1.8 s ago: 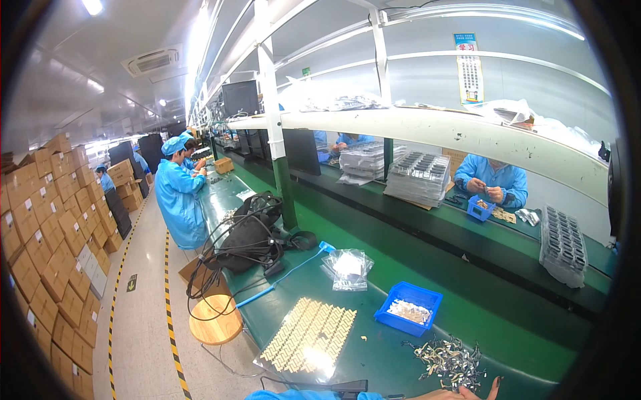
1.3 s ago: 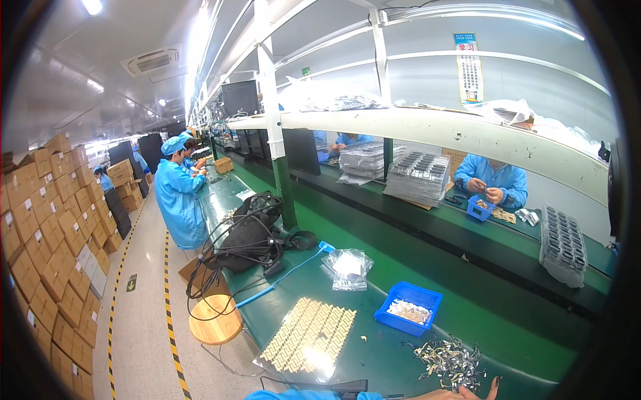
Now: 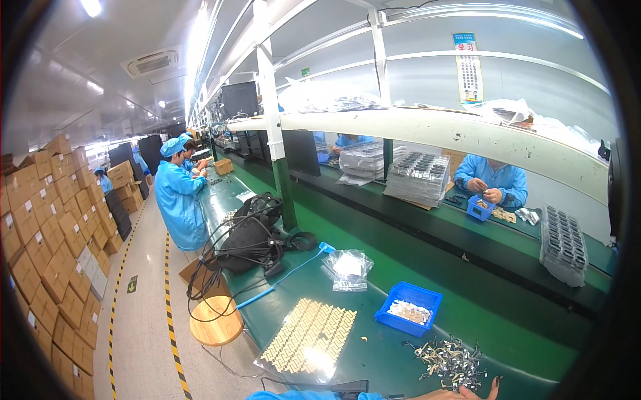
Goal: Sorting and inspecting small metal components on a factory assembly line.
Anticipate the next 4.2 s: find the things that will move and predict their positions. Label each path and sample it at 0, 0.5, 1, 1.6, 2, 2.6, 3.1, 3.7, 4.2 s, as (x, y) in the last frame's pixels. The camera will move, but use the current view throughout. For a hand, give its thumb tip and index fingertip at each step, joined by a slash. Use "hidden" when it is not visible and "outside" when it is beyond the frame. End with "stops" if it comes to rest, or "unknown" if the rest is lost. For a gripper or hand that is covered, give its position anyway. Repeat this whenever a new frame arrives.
small black flex cable component: (499, 380) (498, 380) (498, 379) (480, 384) (481, 376) (489, 372) (512, 369) (510, 375) (535, 372)
left hand: outside outside outside outside outside/(470, 397) outside/(466, 393) unknown
right hand: outside/(494, 379) outside/(494, 380) outside/(494, 380) outside/(442, 399) outside/(487, 372) outside/(493, 369) outside/(509, 366) outside/(506, 371) outside/(535, 373)

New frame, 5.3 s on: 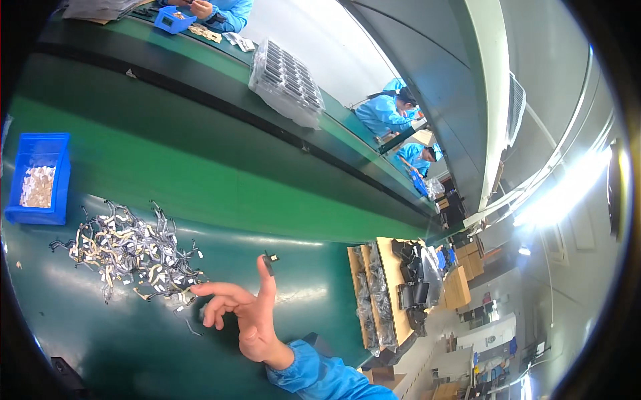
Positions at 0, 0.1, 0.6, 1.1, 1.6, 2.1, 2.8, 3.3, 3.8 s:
small black flex cable component: (269, 263) (269, 263) (266, 264) (256, 262) (234, 255) (229, 259) (229, 259) (233, 261) (240, 260)
left hand: outside outside outside outside outside/(273, 393) outside/(272, 394) outside outside outside
right hand: (256, 334)/(264, 252) (256, 335)/(262, 253) (250, 336)/(256, 255) (246, 331)/(251, 253) (225, 322)/(231, 248) (212, 318)/(227, 252) (211, 319)/(227, 253) (223, 323)/(228, 254) (231, 326)/(236, 252)

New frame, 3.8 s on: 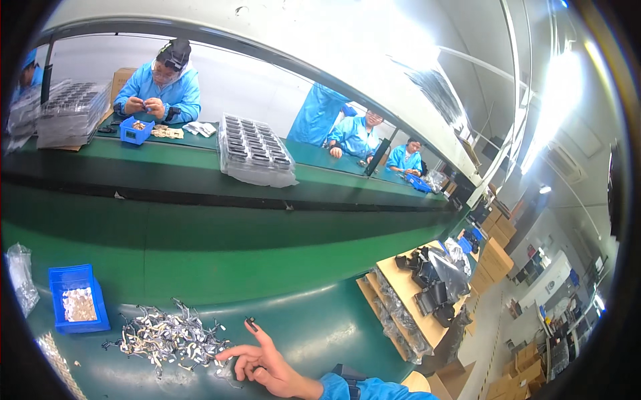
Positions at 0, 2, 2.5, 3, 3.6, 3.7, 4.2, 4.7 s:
small black flex cable component: (251, 324) (245, 321) (235, 320) (236, 318) stops
right hand: (257, 375)/(249, 318) (246, 368)/(245, 317) (236, 367)/(235, 317) (238, 365)/(238, 316) (239, 365)/(237, 316) (238, 365)/(237, 317) (241, 363)/(238, 317) (244, 363)/(240, 317)

